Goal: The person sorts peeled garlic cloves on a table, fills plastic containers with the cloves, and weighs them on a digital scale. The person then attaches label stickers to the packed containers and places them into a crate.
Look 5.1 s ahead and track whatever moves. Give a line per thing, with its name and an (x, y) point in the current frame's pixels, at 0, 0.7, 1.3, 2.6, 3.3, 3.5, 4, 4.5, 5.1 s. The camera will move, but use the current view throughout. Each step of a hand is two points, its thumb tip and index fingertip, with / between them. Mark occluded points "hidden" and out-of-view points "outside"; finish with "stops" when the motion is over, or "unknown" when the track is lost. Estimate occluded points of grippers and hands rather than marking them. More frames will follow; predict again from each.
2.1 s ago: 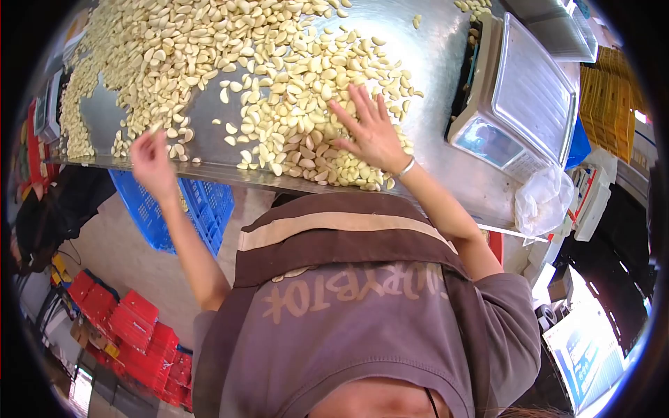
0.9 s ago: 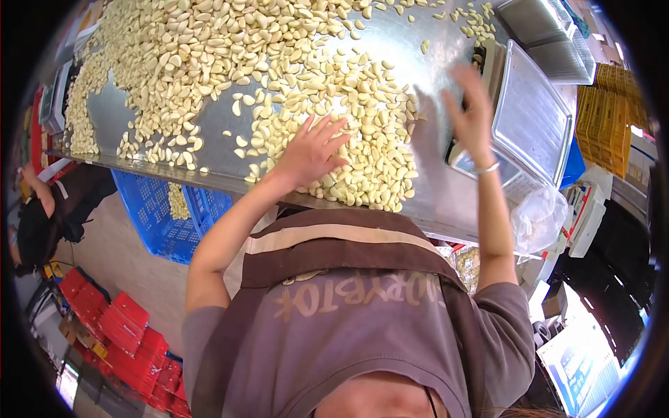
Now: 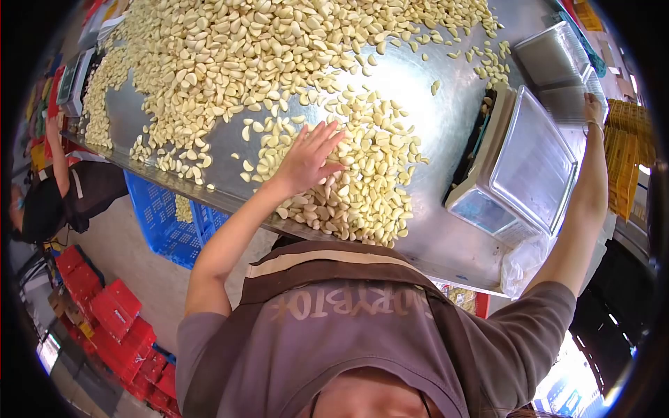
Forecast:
clear plastic clamshell container: (573, 107) (608, 57) (413, 67) (368, 149) (390, 138) (385, 133) (374, 132) stops
handful of peeled garlic cloves: hidden hidden hidden hidden hidden hidden (360, 214) (380, 222) (381, 220)
left hand: (342, 165)/(339, 130) (380, 147)/(382, 116) (315, 101)/(315, 81) (307, 209)/(305, 152) (365, 183)/(352, 127) (378, 170)/(376, 108) (346, 221)/(338, 178) (373, 250)/(391, 219) (381, 153)/(375, 147)
right hand: (582, 88)/(584, 88) (606, 72)/(609, 73) (457, 123)/(481, 109) (424, 146)/(442, 129) (389, 179)/(393, 157) (389, 172)/(390, 158) (383, 205)/(378, 194) (392, 198)/(371, 195) (392, 198)/(375, 199)

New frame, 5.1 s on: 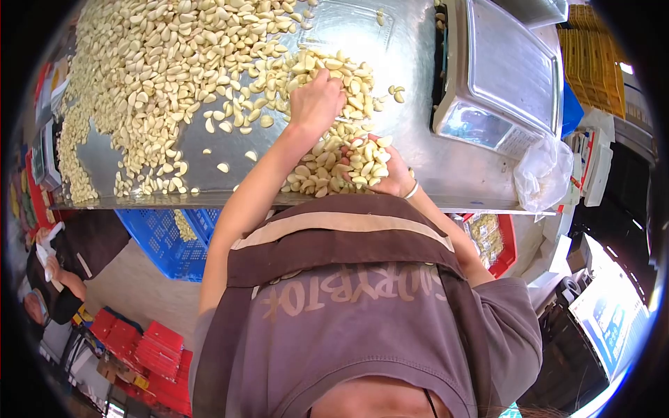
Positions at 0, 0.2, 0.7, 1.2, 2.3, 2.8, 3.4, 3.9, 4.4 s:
clear plastic clamshell container: (337, 79) (337, 79) (337, 79) (334, 77) (502, 63) stops
handful of peeled garlic cloves: (368, 161) (373, 156) (342, 79) hidden hidden hidden hidden hidden hidden
peeled garlic clove: hidden hidden hidden hidden hidden hidden hidden (532, 48) (497, 115)
left hand: (344, 94)/(336, 90) (335, 85)/(331, 79) (136, 216)/(132, 216) (278, 132)/(281, 124) (486, 42)/(477, 33) (374, 111)/(373, 86) (381, 122)/(382, 93) (380, 122)/(378, 97) (482, 115)/(486, 92)
right hand: (372, 135)/(353, 141) (377, 129)/(356, 136) (329, 75)/(329, 64) (387, 44)/(385, 41) (545, 109)/(547, 104) (530, 151)/(530, 144) (527, 48)/(528, 44) (532, 42)/(532, 41) (510, 129)/(527, 116)

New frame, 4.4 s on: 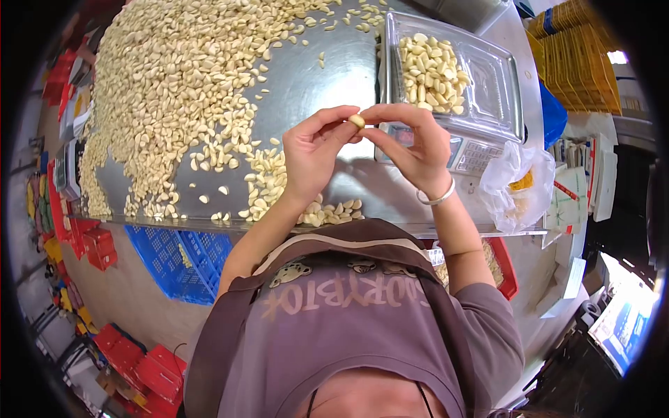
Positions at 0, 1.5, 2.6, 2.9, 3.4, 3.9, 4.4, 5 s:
clear plastic clamshell container: (431, 73) (431, 73) (448, 78) (449, 79) (453, 79) (457, 68) (463, 91) (437, 131)
left hand: (351, 127)/(353, 105) (153, 178)/(149, 173) (405, 36)/(399, 38) (406, 69)/(401, 57) (408, 71)/(402, 65) (452, 63)/(447, 73) (450, 71)/(455, 75) (446, 143)/(486, 181)
right hand: (367, 130)/(377, 111) (419, 56)/(428, 51) (510, 105)/(502, 90) (477, 122)/(486, 110) (481, 127)/(490, 118) (511, 189)/(513, 187) (539, 194)/(543, 190) (514, 193)/(514, 169)

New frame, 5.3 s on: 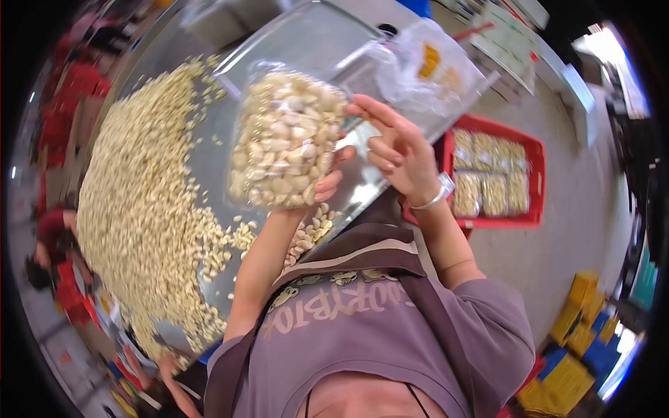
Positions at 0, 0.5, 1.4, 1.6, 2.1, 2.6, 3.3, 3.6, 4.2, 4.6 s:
clear plastic clamshell container: (287, 141) (379, 237) (545, 200) (535, 196) (526, 195) stops
white label backing strip: (436, 171) (436, 171) (436, 171) (454, 194) (433, 195) (487, 216) (490, 215) (497, 220) (518, 205) (514, 208)
left hand: (285, 136)/(342, 128) (382, 226)/(384, 223) (493, 207)/(492, 200) (466, 183)/(465, 173) (442, 179)/(437, 179) (484, 204)/(479, 207) (490, 205)/(482, 206) (499, 217)/(491, 215) (513, 206)/(507, 208) (514, 203)/(511, 204)
right hand: (393, 118)/(358, 100) (470, 181)/(450, 176) (547, 197)/(557, 191) (542, 190)/(542, 184) (531, 194)/(537, 189) (492, 208)/(490, 206) (497, 207)/(494, 208) (498, 198)/(497, 198) (517, 202)/(518, 201) (520, 201)/(518, 199)

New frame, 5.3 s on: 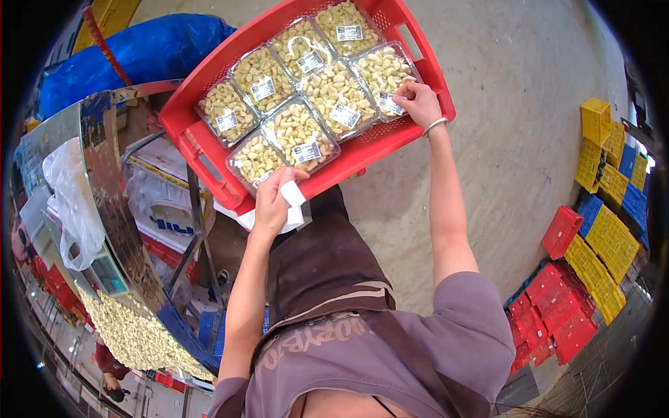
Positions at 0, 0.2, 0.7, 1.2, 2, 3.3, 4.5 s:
clear plastic clamshell container: (387, 78) (386, 78) (389, 80) (251, 299) (239, 384) (237, 386) (230, 378)
white label backing strip: (291, 205) (302, 197) (294, 203) (209, 332) (232, 397) (231, 395) (218, 370)
white label sticker: (390, 102) (395, 96) (393, 100) (260, 334) (255, 392) (257, 390) (242, 390)
left hand: (292, 172)/(303, 178) (313, 168)/(315, 167) (303, 173)/(306, 164) (211, 302)/(198, 241) (215, 383)/(214, 370) (214, 380)/(214, 370) (206, 354)/(211, 347)
right hand: (394, 99)/(402, 95) (400, 87)/(414, 78) (402, 84)/(423, 84) (274, 304)/(287, 293) (212, 387)/(215, 379) (225, 395)/(223, 394) (238, 378)/(226, 356)

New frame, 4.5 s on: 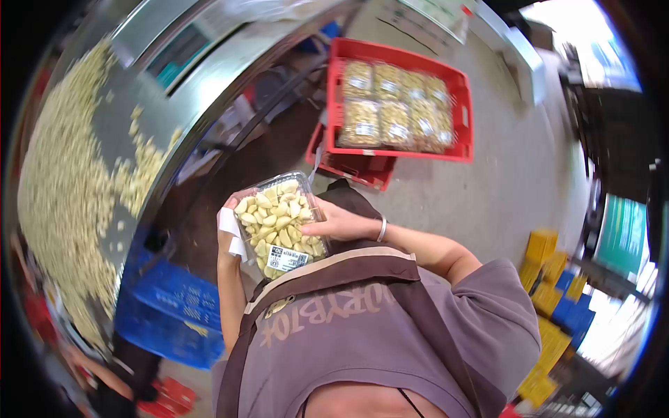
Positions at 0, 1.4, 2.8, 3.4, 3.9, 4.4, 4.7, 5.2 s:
clear plastic clamshell container: (280, 227) (469, 103) (458, 101) (435, 139) (435, 147) (436, 168) (435, 166) (409, 150)
white label backing strip: (231, 232) (399, 153) (330, 106) (291, 177) (255, 203) (270, 176) (295, 148) (310, 119)
red crate of packed garlic: (398, 107) (398, 107) (398, 107) (367, 159) (352, 154) (363, 166) (373, 164) (370, 148)
white label sticker: (363, 130) (363, 130) (360, 132) (318, 195) (299, 205) (303, 191) (318, 165) (328, 142)
white label sticker: (398, 133) (398, 133) (392, 136) (357, 197) (340, 200) (343, 199) (351, 182) (350, 160)
white label sticker: (425, 129) (425, 129) (423, 127) (393, 187) (381, 189) (381, 198) (384, 192) (372, 173)
white label sticker: (286, 259) (471, 109) (461, 107) (438, 150) (436, 161) (435, 178) (434, 173) (406, 155)
left hand: (235, 197)/(254, 192) (397, 111)/(371, 88) (338, 96)/(333, 97) (282, 162)/(280, 163) (258, 182)/(258, 182) (276, 151)/(276, 153) (306, 126)/(305, 128) (321, 107)/(321, 111)
right hand: (300, 229)/(285, 201) (394, 123)/(391, 126) (462, 115)/(463, 121) (444, 166)/(445, 170) (446, 160)/(445, 162) (440, 190)/(439, 192) (433, 199)/(432, 201) (413, 192)/(411, 193)

